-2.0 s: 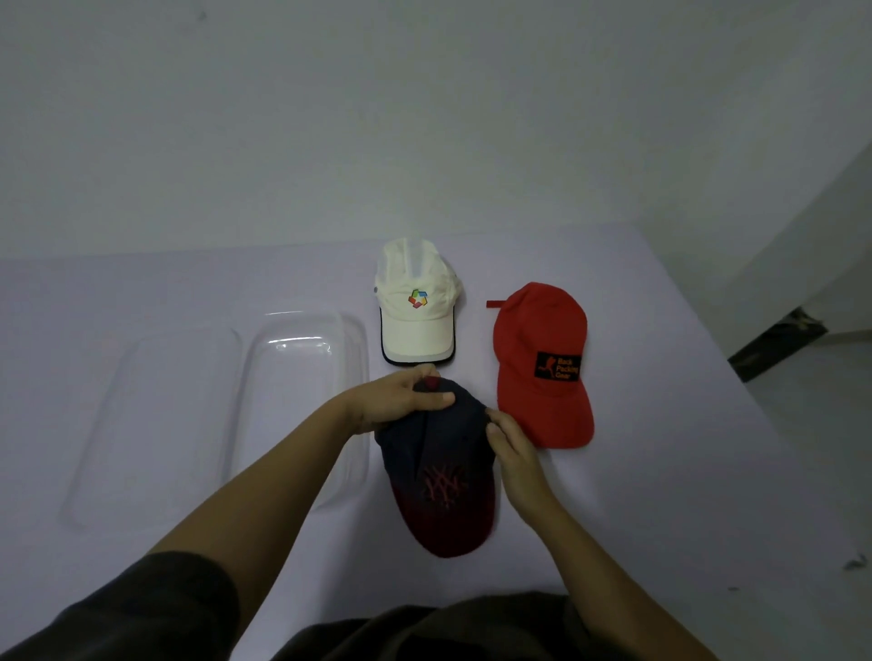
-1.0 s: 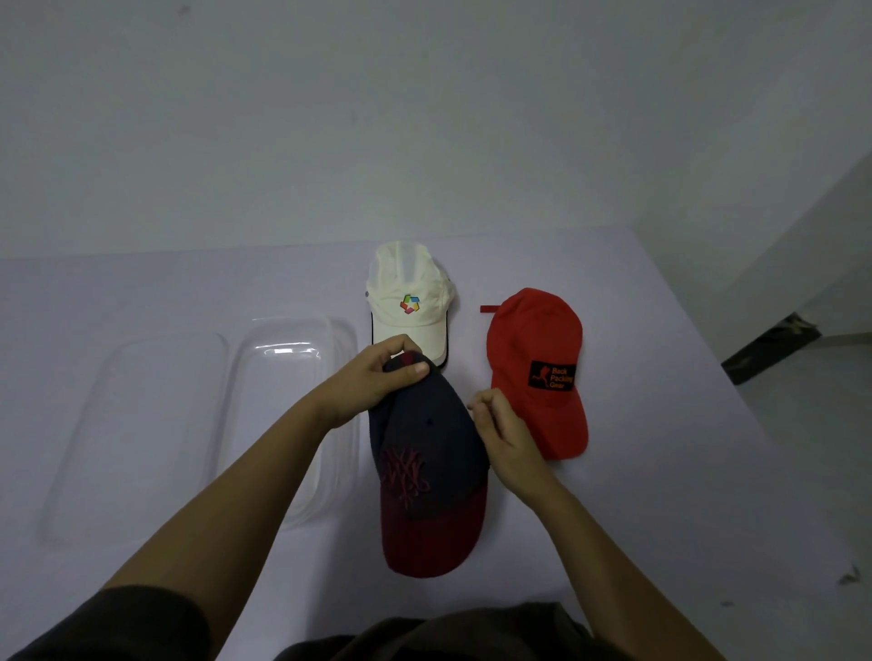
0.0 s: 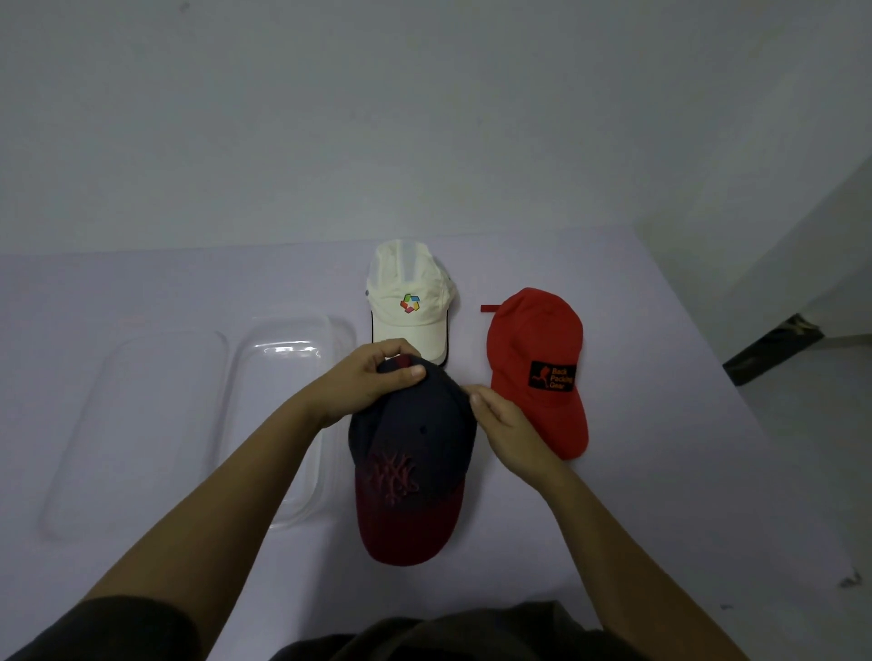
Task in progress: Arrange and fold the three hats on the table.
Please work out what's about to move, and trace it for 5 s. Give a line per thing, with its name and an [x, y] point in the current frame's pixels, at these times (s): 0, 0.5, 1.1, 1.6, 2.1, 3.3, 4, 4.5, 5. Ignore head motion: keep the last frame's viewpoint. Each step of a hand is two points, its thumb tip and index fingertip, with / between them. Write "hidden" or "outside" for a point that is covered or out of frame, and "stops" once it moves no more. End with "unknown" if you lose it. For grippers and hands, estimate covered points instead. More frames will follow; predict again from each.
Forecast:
navy cap with maroon brim: [411, 459] [429, 454] [429, 466] [432, 497] [428, 496] [427, 487] [425, 481] [435, 481] [435, 481]
left hand: [424, 368]/[428, 373] [432, 360]/[441, 367] [414, 403]/[426, 407] [399, 419]/[411, 431] [408, 404]/[415, 429] [382, 413]/[398, 412] [359, 417]/[370, 414] [449, 352]/[453, 332] [572, 343]/[557, 288]
right hand: [467, 396]/[444, 401] [468, 387]/[454, 386] [474, 387]/[471, 399] [454, 415]/[459, 440] [448, 410]/[450, 432] [473, 416]/[465, 413] [484, 428]/[471, 419] [542, 375]/[567, 344] [526, 421]/[586, 383]

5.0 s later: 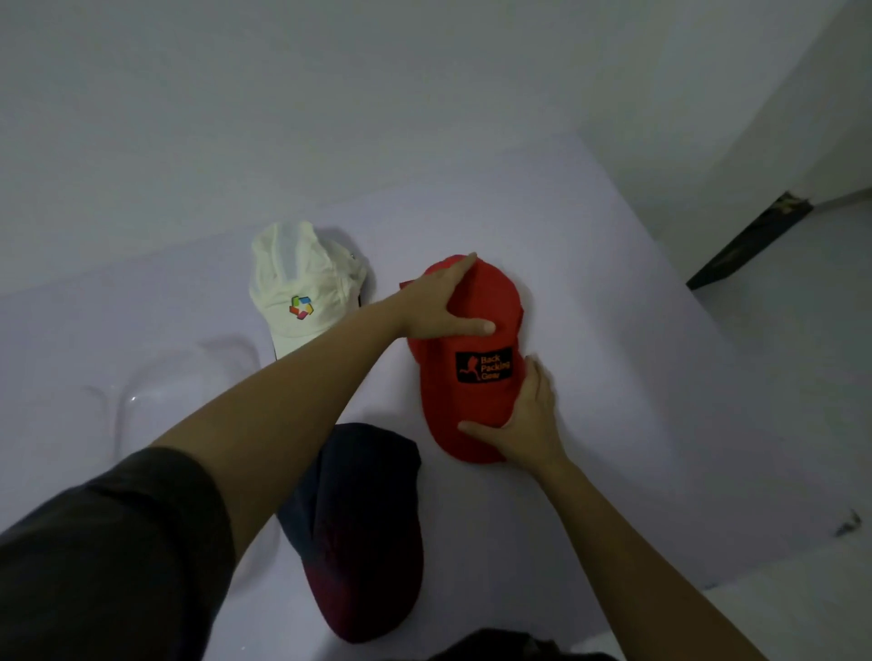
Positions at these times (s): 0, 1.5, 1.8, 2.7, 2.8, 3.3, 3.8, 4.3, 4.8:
red cap with black patch: [467, 358] [472, 384] [464, 391] [485, 382] [484, 389] [481, 385] [485, 364] [479, 340] [485, 370]
left hand: [492, 327]/[470, 252] [445, 311]/[474, 309] [446, 318]/[470, 316] [434, 321]/[438, 327] [433, 332]/[441, 334] [422, 325]/[450, 318] [438, 342]/[464, 338] [424, 335]/[449, 322] [429, 363]/[452, 359]
right hand: [456, 428]/[528, 357] [524, 309]/[495, 317] [512, 319]/[481, 333] [520, 328]/[499, 340] [519, 327]/[497, 342] [518, 336]/[494, 353] [527, 326]/[500, 335] [524, 307]/[490, 316] [532, 338]/[517, 339]

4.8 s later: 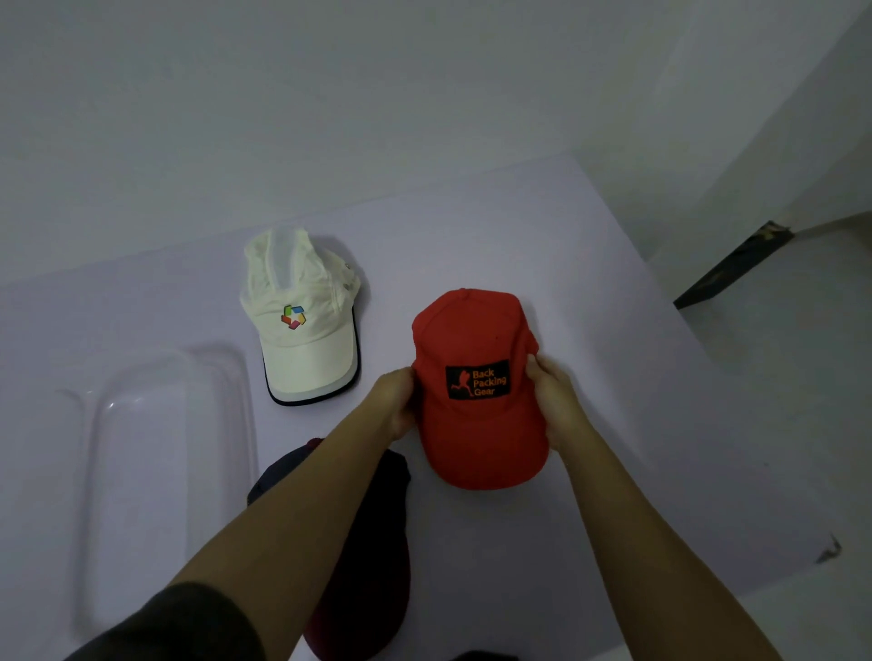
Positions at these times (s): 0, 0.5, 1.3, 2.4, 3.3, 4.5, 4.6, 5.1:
red cap with black patch: [478, 387] [477, 397] [483, 404] [487, 407] [487, 413] [491, 394] stops
white cap with colorful logo: [301, 319] [301, 319] [301, 319] [301, 319] [301, 319] [285, 320] [284, 325] [254, 342]
left hand: [422, 378]/[445, 375] [402, 361]/[415, 349] [426, 332]/[436, 346] [457, 319]/[451, 342] [447, 324]/[445, 352] [311, 319]/[294, 259] [308, 321]/[299, 270] [283, 303]/[268, 319]
right hand: [526, 356]/[511, 356] [541, 355]/[535, 342] [516, 315]/[518, 345] [488, 312]/[483, 326] [488, 309]/[494, 323] [314, 384]/[363, 323] [314, 386]/[361, 322] [309, 277]/[325, 244]

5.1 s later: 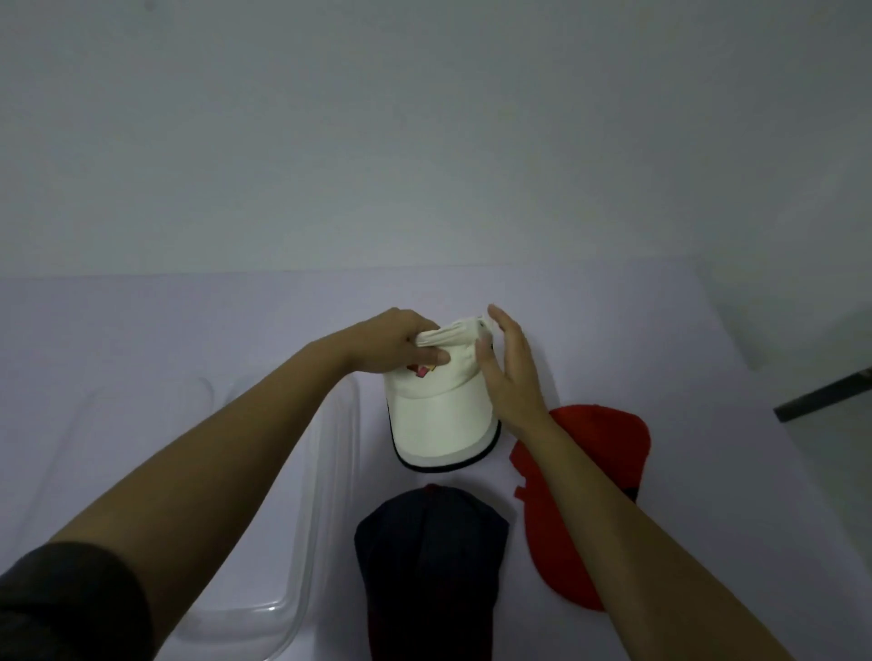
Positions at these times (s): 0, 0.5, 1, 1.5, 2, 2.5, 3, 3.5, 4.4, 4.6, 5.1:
white cap with colorful logo: [439, 390] [449, 393] [473, 363] [450, 350] [449, 362] [443, 382] [447, 374] [440, 366] [438, 371] [438, 371] [434, 396]
left hand: [450, 356]/[433, 367] [473, 327]/[460, 300] [424, 336]/[442, 354] [410, 352]/[408, 330] [413, 369]/[409, 332] [393, 322]/[410, 330] [382, 324]/[400, 331] [359, 301]/[392, 303] [377, 297]/[405, 304] [379, 287]/[404, 301] [432, 341]/[418, 346]
right hand: [475, 338]/[486, 310] [505, 336]/[494, 329] [532, 332]/[512, 332] [498, 350]/[471, 340] [499, 361]/[476, 352] [489, 369]/[474, 368] [495, 367]/[476, 362] [491, 366]/[469, 360] [490, 364]/[467, 358] [494, 366]/[463, 357] [490, 380]/[478, 367]

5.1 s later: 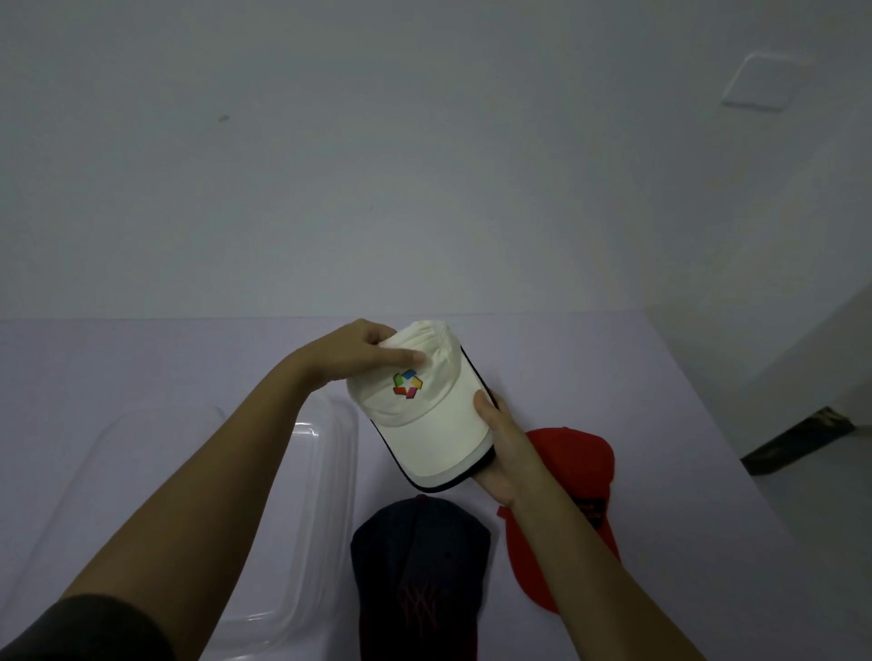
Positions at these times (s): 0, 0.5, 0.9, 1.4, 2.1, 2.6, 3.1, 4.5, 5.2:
navy cap with maroon brim: [420, 590] [420, 590] [420, 590] [420, 590] [420, 590] [420, 590] [420, 590] [420, 590] [422, 619]
white cap with colorful logo: [424, 403] [416, 404] [405, 416] [428, 393] [418, 381] [421, 381] [419, 416] stops
left hand: [423, 358]/[412, 364] [420, 325]/[414, 335] [414, 325]/[406, 333] [397, 327]/[407, 339] [336, 329]/[353, 331] [392, 408]/[405, 393] [388, 429]/[389, 425] [379, 447]/[381, 442] [413, 561]/[395, 531]
right hand: [470, 393]/[460, 387] [459, 395]/[452, 391] [448, 405]/[442, 399] [473, 396]/[452, 389] [465, 390]/[445, 385] [451, 393]/[437, 388] [433, 441]/[431, 442] [438, 446]/[453, 435] outside/[471, 597]

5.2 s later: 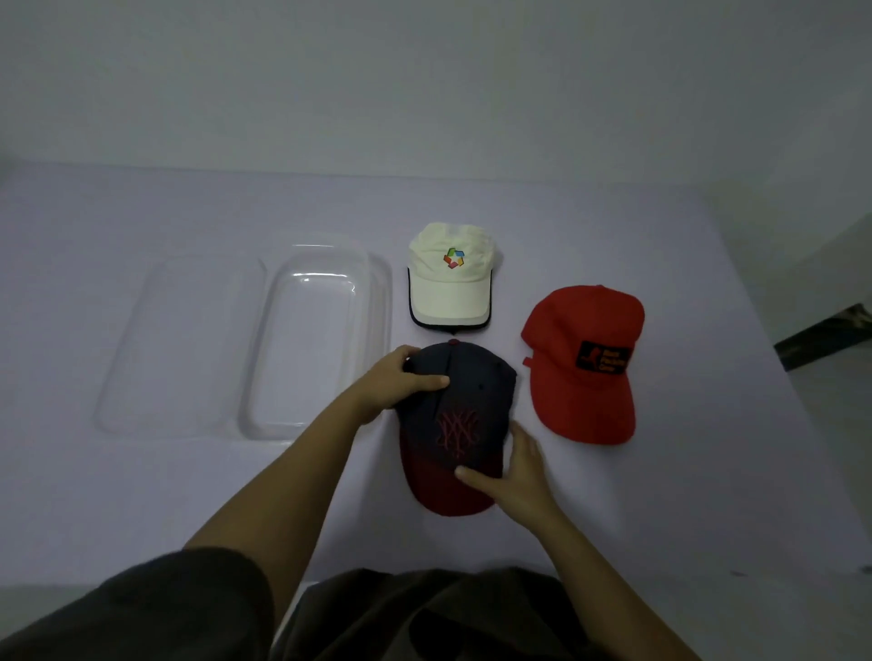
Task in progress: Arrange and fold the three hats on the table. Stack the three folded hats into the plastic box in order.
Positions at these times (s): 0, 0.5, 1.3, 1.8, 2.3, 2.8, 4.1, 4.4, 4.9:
navy cap with maroon brim: [456, 427] [459, 428] [290, 315] [307, 363] [313, 368] [309, 376] stops
red cap with black patch: [583, 363] [583, 363] [583, 363] [583, 363] [583, 363] [583, 363] [488, 275] [310, 198] [255, 181]
left hand: [451, 380]/[432, 362] [462, 373]/[458, 377] [253, 254]/[275, 267] [286, 306]/[302, 316] [293, 286]/[288, 266] [469, 286]/[473, 279] [472, 219]/[476, 230] [257, 142]/[285, 155] [210, 151]/[226, 149]
right hand: [451, 467]/[498, 418] [462, 479]/[497, 414] [263, 372]/[338, 313] [329, 392]/[364, 347] [328, 380]/[368, 349] [479, 378]/[528, 359] [451, 360]/[534, 329] [305, 350]/[385, 300] [256, 365]/[325, 285]

